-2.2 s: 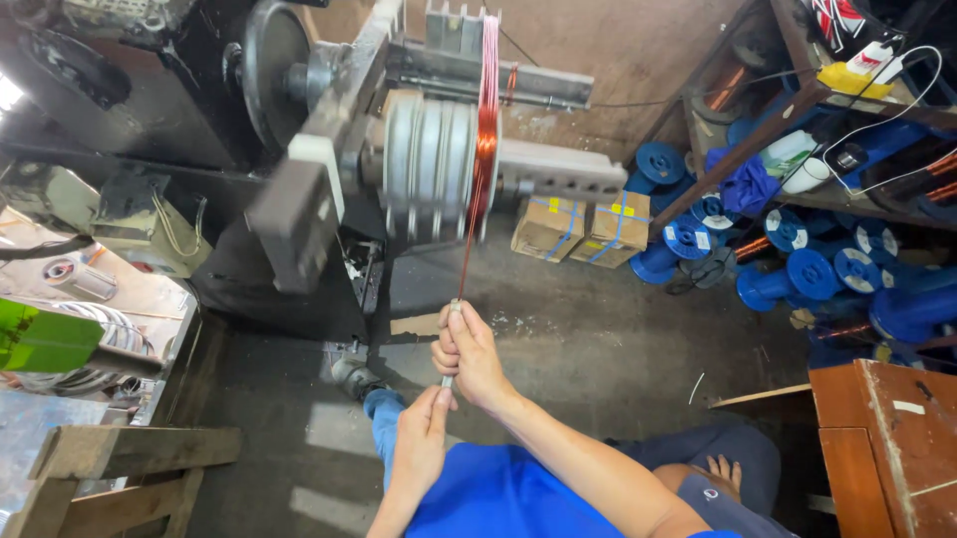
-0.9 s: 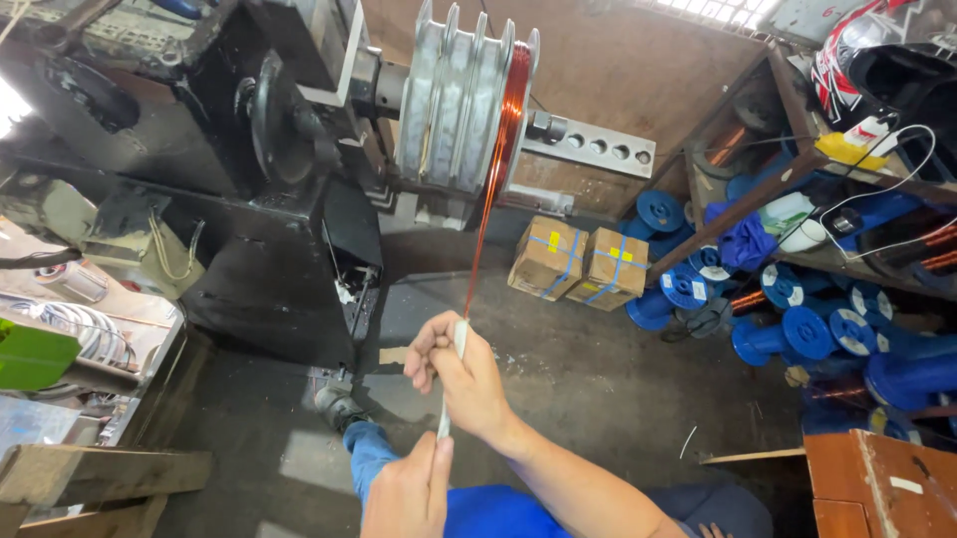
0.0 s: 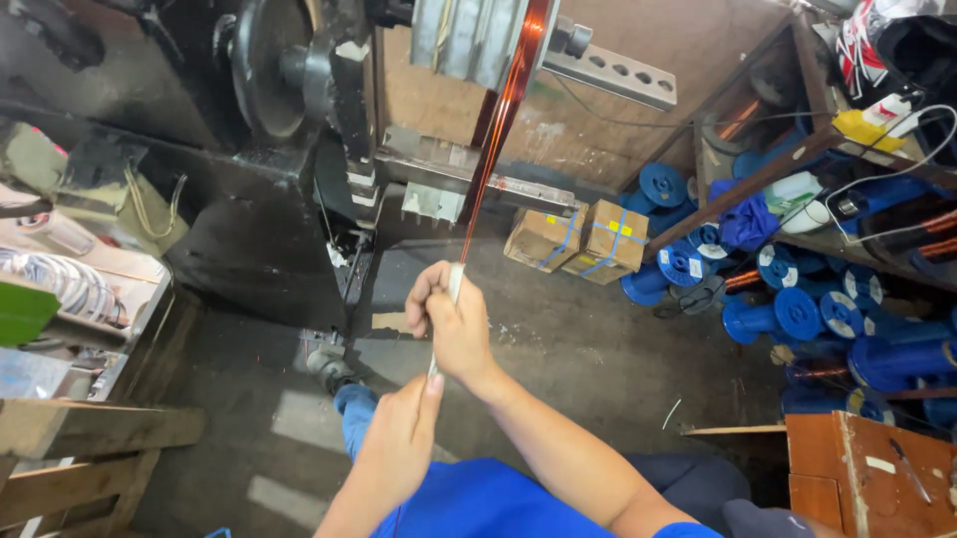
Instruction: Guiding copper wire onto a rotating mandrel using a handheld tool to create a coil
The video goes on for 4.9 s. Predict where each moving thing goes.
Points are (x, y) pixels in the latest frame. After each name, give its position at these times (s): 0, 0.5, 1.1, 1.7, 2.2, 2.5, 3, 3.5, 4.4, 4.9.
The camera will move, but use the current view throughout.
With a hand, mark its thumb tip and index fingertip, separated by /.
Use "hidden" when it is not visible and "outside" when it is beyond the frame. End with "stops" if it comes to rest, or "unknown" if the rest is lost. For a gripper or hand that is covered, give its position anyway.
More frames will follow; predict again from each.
white wire guide tube: (444, 321) (455, 248) (436, 362) (434, 372) (436, 355) (436, 367) (436, 359) (441, 364) (442, 352) (441, 350)
copper wire strand: (470, 233) (476, 179) (461, 273) (457, 290) (451, 292) (458, 289) (467, 258) (478, 253) (466, 268) (470, 245)
left hand: (438, 380)/(426, 419) (443, 300)/(449, 341) (428, 423)/(419, 468) (428, 428)/(416, 475) (427, 400)/(427, 446) (431, 411)/(426, 452) (426, 406)/(429, 433) (431, 414)/(426, 438) (433, 405)/(429, 441) (433, 419)/(414, 479)
right hand: (431, 302)/(420, 298) (441, 230)/(426, 227) (416, 354)/(408, 358) (416, 369)/(407, 376) (426, 348)/(416, 350) (431, 360)/(420, 365) (429, 352)/(416, 355) (431, 356)/(420, 361) (436, 344)/(425, 350) (417, 337)/(419, 346)

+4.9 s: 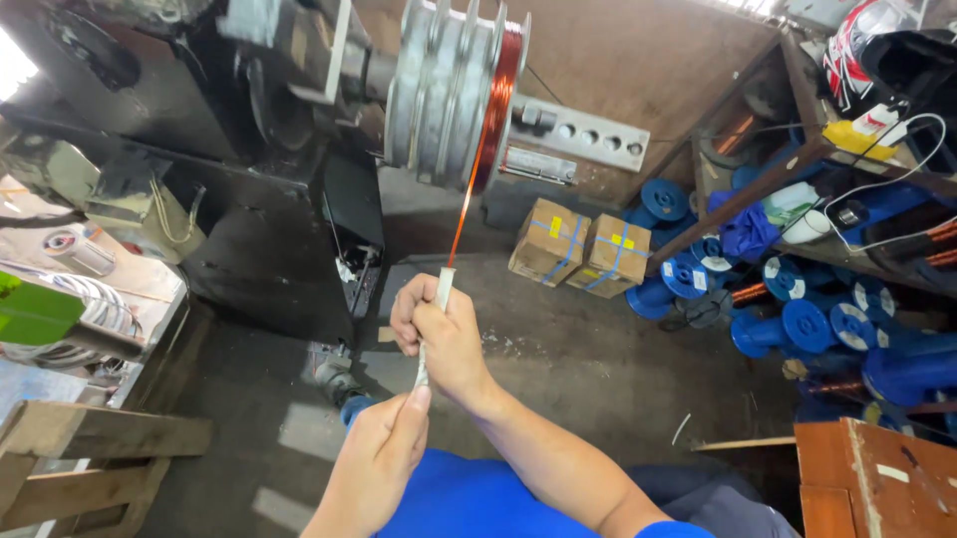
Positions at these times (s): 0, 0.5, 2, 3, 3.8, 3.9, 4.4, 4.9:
white wire guide tube: (432, 327) (442, 290) (453, 285) (394, 293) (417, 357) (419, 350) (422, 325) (421, 321)
copper wire strand: (459, 230) (466, 206) (475, 206) (411, 220) (438, 264) stops
left hand: (424, 391)/(406, 448) (433, 346)/(416, 402) (442, 339)/(429, 380) (392, 337)/(393, 368) (426, 387)/(426, 403) (424, 384)/(422, 406) (426, 366)/(411, 400) (421, 360)/(404, 397)
right hand: (410, 315)/(412, 321) (423, 279)/(420, 284) (436, 250)/(431, 241) (387, 254)/(374, 267) (412, 344)/(392, 346) (413, 337)/(392, 338) (409, 317)/(399, 322) (408, 317)/(400, 322)

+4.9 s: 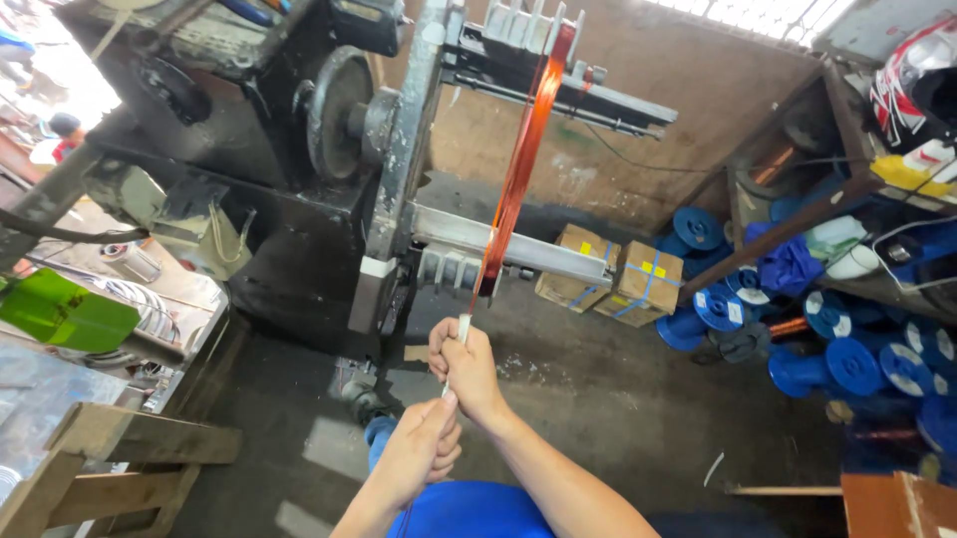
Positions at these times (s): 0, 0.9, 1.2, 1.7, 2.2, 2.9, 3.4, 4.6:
copper wire strand: (474, 297) (479, 268) (474, 280) (473, 297) (481, 276) (464, 310) (476, 277) (467, 301)
left hand: (455, 391)/(438, 428) (450, 389)/(427, 432) (444, 398)/(422, 441) (447, 396)/(430, 438) (450, 393)/(431, 437) (442, 395)/(424, 429) (434, 400)/(422, 448) (435, 407)/(422, 449)
right hand: (444, 347)/(436, 352) (439, 341)/(430, 349) (436, 350)/(428, 360) (439, 353)/(432, 360) (441, 349)/(436, 359) (438, 360)/(428, 366) stops

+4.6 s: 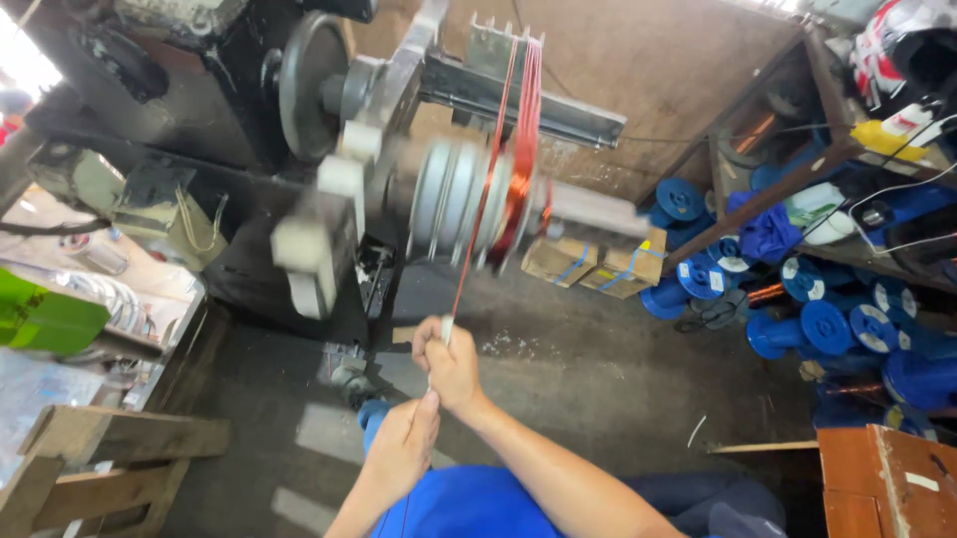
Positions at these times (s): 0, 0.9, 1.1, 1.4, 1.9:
white wire guide tube: (440, 353) (438, 355) (442, 327) (433, 341) (441, 308)
copper wire strand: (461, 284) (461, 281) (463, 259) (452, 282) (462, 246)
left hand: (433, 394)/(422, 437) (432, 391)/(424, 439) (437, 371)/(429, 425) (430, 386)/(423, 436) (431, 352)/(421, 403)
right hand: (428, 351)/(418, 356) (424, 341)/(419, 356) (426, 326)/(423, 335) (424, 344)/(416, 350) (428, 307)/(419, 310)

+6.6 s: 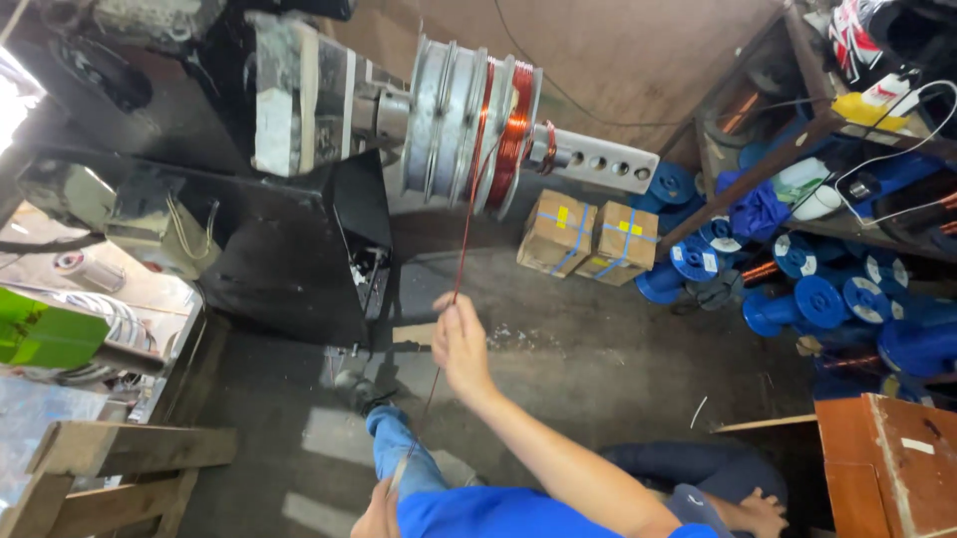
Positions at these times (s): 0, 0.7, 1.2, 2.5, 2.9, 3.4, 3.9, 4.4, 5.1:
white wire guide tube: (398, 474) (426, 443) (431, 391) (430, 402) (430, 381) (435, 349) (446, 309) (450, 253) (447, 305)
copper wire strand: (462, 257) (461, 272) (452, 283) (448, 294) (454, 283) (457, 263) (462, 242) (464, 216) (459, 245)
left hand: (394, 488)/(394, 476) (419, 466)/(433, 460) (425, 404)/(441, 411) (429, 408)/(433, 429) (430, 387)/(441, 391) (428, 388)/(432, 370) (435, 349)/(448, 356) (439, 281)/(451, 271) (442, 340)/(449, 318)
right hand: (448, 306)/(436, 311) (444, 334)/(430, 341) (441, 319)/(426, 325) (437, 329)/(428, 338) (438, 328)/(425, 335) (404, 356)/(388, 356) (422, 329)/(401, 323) (432, 263)/(409, 260) (435, 320)/(408, 319)

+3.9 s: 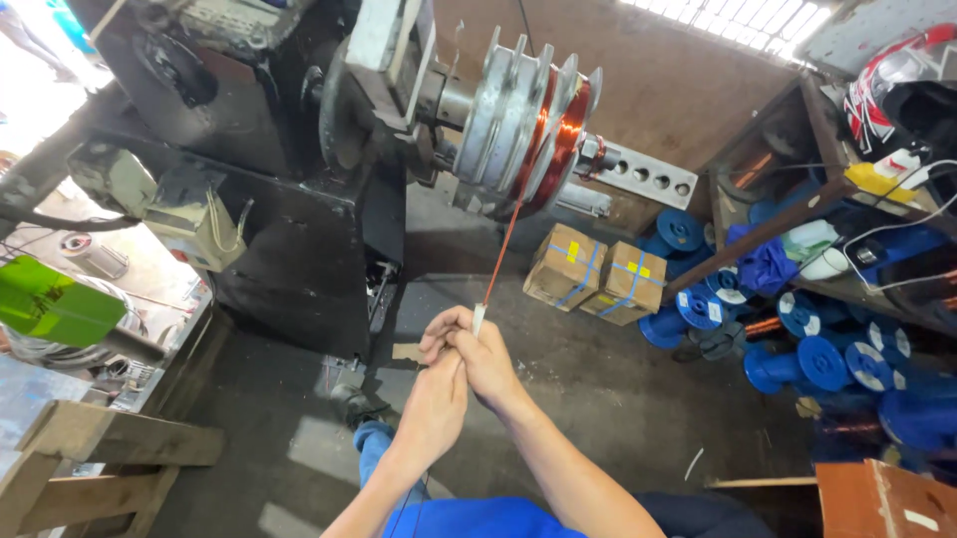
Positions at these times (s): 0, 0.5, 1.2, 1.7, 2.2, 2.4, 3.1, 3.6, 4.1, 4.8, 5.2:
white wire guide tube: (476, 326) (481, 272) (471, 323) (476, 359) (469, 354) (475, 358) (487, 283) (459, 355) (481, 315) (474, 333) (475, 334)
copper wire strand: (498, 263) (498, 239) (489, 266) (502, 274) (493, 286) (493, 298) (500, 249) (477, 306) (498, 266) (488, 291) (490, 294)
left hand: (461, 364)/(472, 373) (468, 299)/(479, 290) (463, 357)/(471, 336) (466, 397)/(474, 407) (457, 400)/(471, 394) (462, 403)/(478, 375) (473, 334)/(478, 339) (448, 397)/(461, 394) (467, 357)/(476, 376) (458, 374)/(472, 379) (461, 370)/(478, 355)
right hand: (450, 343)/(431, 334) (461, 280)/(439, 275) (457, 337)/(431, 333) (457, 379)/(438, 374) (442, 372)/(434, 376) (445, 371)/(439, 388) (462, 298)/(451, 298) (438, 378)/(433, 375) (458, 336)/(451, 336) (451, 353)/(446, 353) (454, 353)/(449, 354)

